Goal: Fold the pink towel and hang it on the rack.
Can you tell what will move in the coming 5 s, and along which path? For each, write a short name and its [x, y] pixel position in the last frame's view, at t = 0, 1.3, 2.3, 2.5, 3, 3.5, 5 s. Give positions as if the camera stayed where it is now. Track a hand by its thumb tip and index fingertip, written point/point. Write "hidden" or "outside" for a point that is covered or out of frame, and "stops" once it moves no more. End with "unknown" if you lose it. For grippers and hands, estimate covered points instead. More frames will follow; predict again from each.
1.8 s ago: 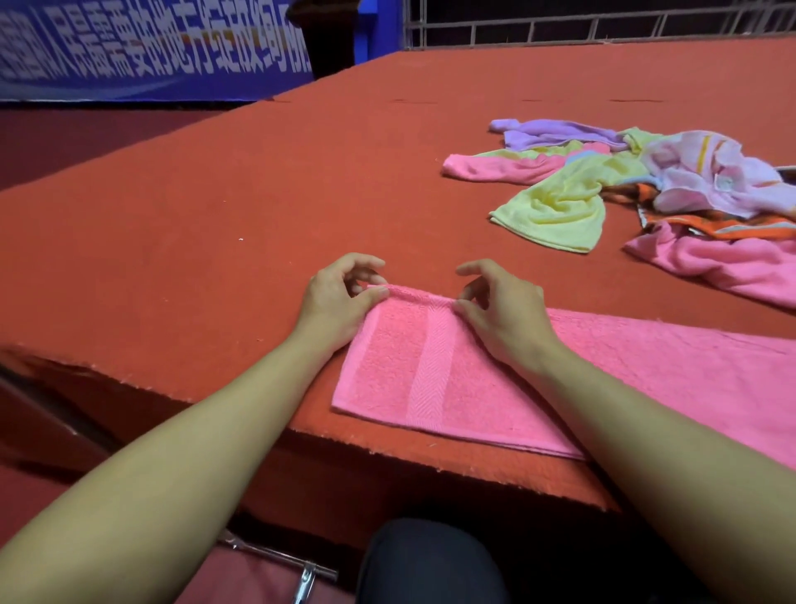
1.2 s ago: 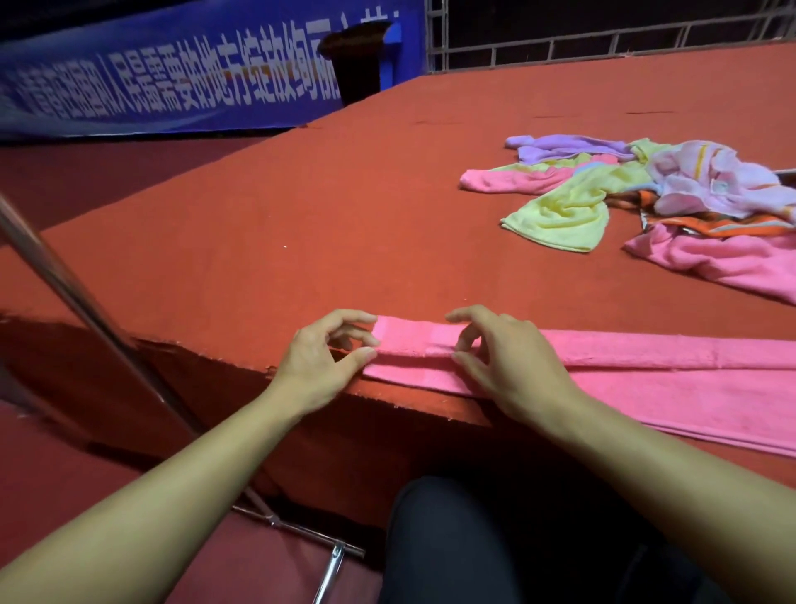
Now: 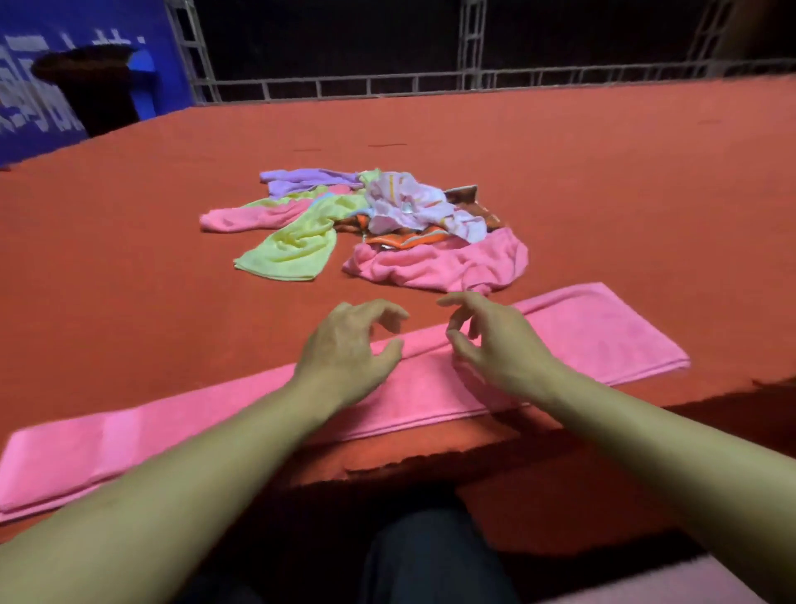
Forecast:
pink towel with woven band: [417, 380] [440, 351] [432, 381] [375, 397] [388, 386] [386, 395] [356, 404]
left hand: [397, 342]/[404, 322] [584, 317]/[591, 294] [594, 369]/[605, 349] [492, 377]/[507, 360] [333, 386]/[333, 367] [330, 421]/[343, 404] [301, 420]/[316, 405]
right hand: [455, 337]/[438, 305] [656, 299]/[626, 274] [654, 333]/[621, 303] [560, 353]/[532, 324] [465, 371]/[452, 353] [489, 379]/[464, 362] [391, 413]/[367, 393]

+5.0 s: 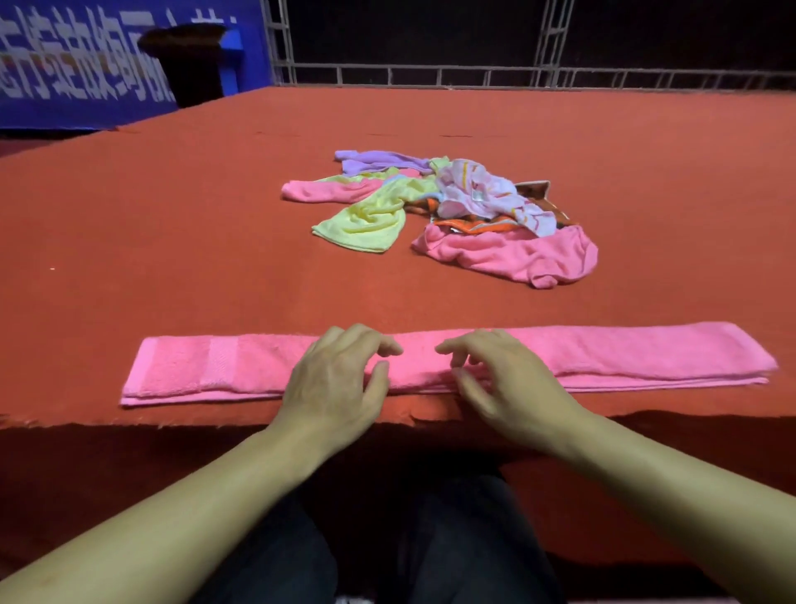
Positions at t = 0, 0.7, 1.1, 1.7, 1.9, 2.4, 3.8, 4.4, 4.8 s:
pink towel with woven band: [423, 364] [419, 362] [416, 359] [442, 354] [442, 354] [442, 354] [442, 354] [442, 354] [490, 348]
left hand: [380, 364]/[393, 354] [560, 359]/[574, 346] [570, 341]/[574, 328] [494, 340]/[488, 296] [373, 337]/[373, 299] [223, 372]/[226, 331] [654, 352]/[647, 312] [669, 365]/[659, 327] [687, 336]/[690, 299]
right hand: [460, 373]/[439, 352] [648, 366]/[631, 343] [623, 344]/[599, 330] [510, 341]/[497, 303] [397, 351]/[386, 309] [243, 376]/[242, 337] [651, 333]/[647, 305] [705, 316]/[704, 293] [708, 331]/[702, 306]

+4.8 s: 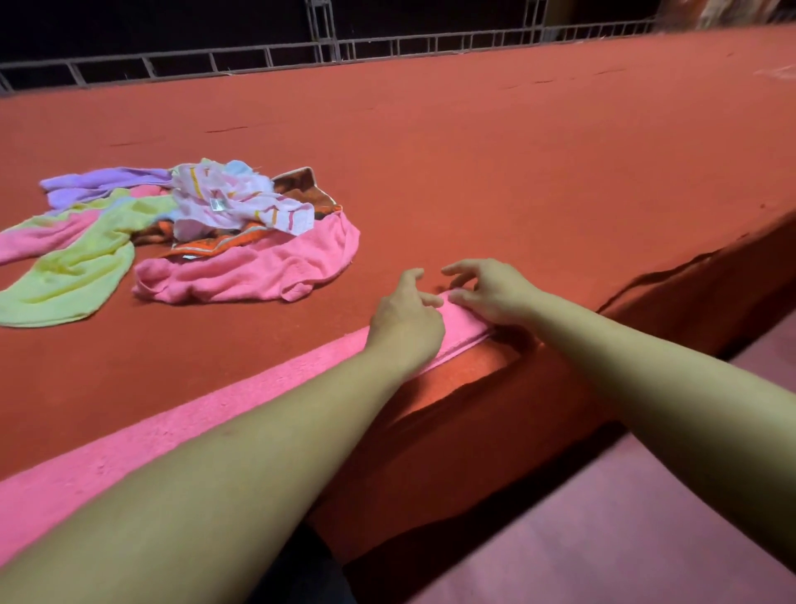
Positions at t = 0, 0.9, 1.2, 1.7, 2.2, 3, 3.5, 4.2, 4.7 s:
pink towel with woven band: [243, 399] [217, 408] [272, 428] outside outside outside hidden hidden hidden
left hand: [422, 314]/[420, 272] [427, 294]/[384, 250] [333, 303]/[301, 244] outside outside outside outside outside [20, 455]/[42, 422]
right hand: [449, 296]/[442, 271] [428, 266]/[413, 237] [335, 255]/[320, 233] outside outside outside outside outside/[13, 448] [139, 406]/[157, 380]

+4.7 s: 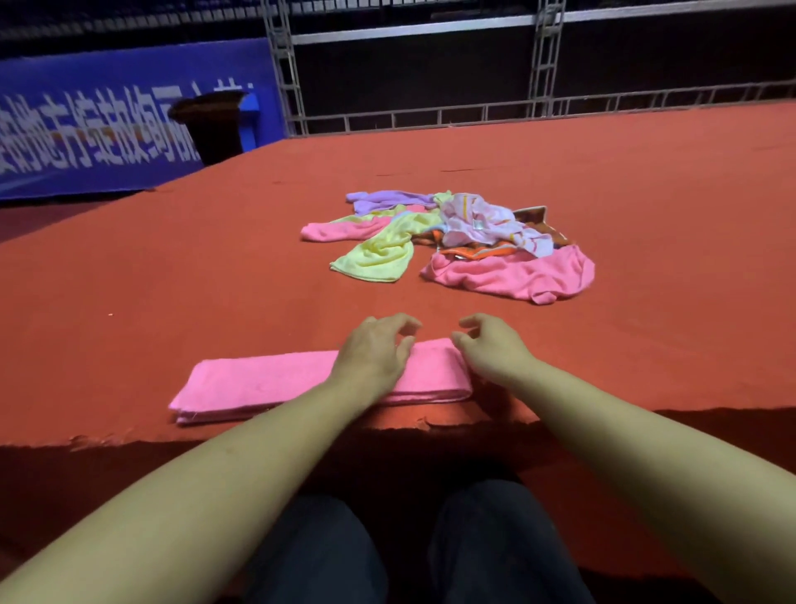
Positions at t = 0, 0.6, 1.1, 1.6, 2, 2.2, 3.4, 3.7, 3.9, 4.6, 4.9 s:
pink towel with woven band: [317, 377] [333, 354] [87, 239] hidden hidden hidden hidden hidden hidden hidden hidden
left hand: [411, 339]/[418, 326] [432, 324]/[433, 311] [178, 165]/[161, 131] outside unknown
right hand: [458, 337]/[461, 327] [442, 336]/[442, 316] [192, 157]/[191, 135] outside unknown

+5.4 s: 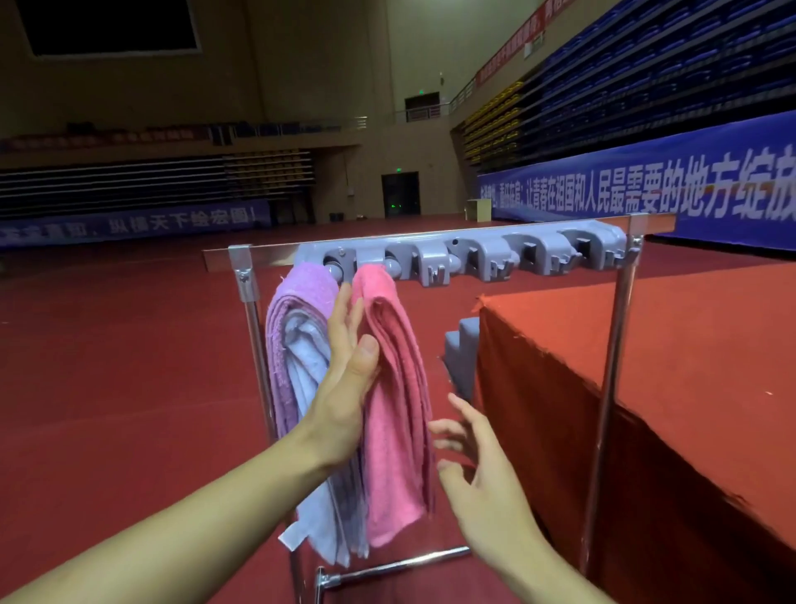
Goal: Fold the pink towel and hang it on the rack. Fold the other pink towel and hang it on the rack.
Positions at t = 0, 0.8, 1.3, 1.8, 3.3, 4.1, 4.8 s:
pink towel with woven band: [396, 405] [427, 418] [427, 418] hidden hidden hidden hidden
left hand: [380, 339]/[352, 281] [402, 487]/[367, 447] [791, 596]/[757, 520] unknown
right hand: [449, 470]/[446, 401] [543, 559]/[557, 488] outside unknown

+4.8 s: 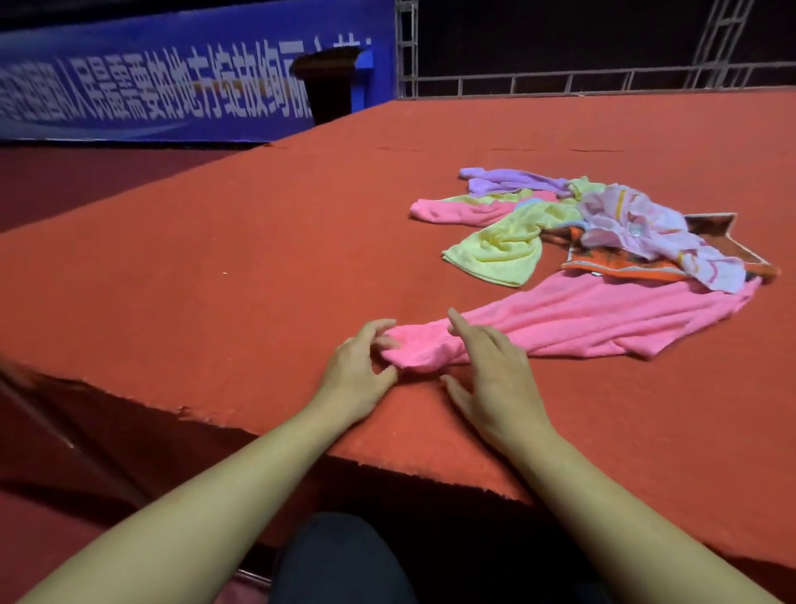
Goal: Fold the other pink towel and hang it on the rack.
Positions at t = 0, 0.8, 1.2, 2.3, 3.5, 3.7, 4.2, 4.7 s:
pink towel with white tag: [578, 318] [527, 345] [533, 322] [533, 317] [442, 298] [359, 302] [349, 310] [407, 302]
left hand: [402, 368]/[396, 323] [381, 295]/[357, 231] [361, 288]/[353, 259] [358, 322]/[348, 293] [324, 357]/[327, 332] [243, 305]/[250, 287] [204, 324]/[221, 314] [460, 337]/[471, 316]
right hand: [446, 380]/[452, 310] [403, 249]/[405, 198] [414, 270]/[407, 243] [401, 328]/[402, 294] [354, 273]/[354, 258] [331, 215]/[336, 203] [314, 275]/[317, 246] [512, 323]/[509, 292]

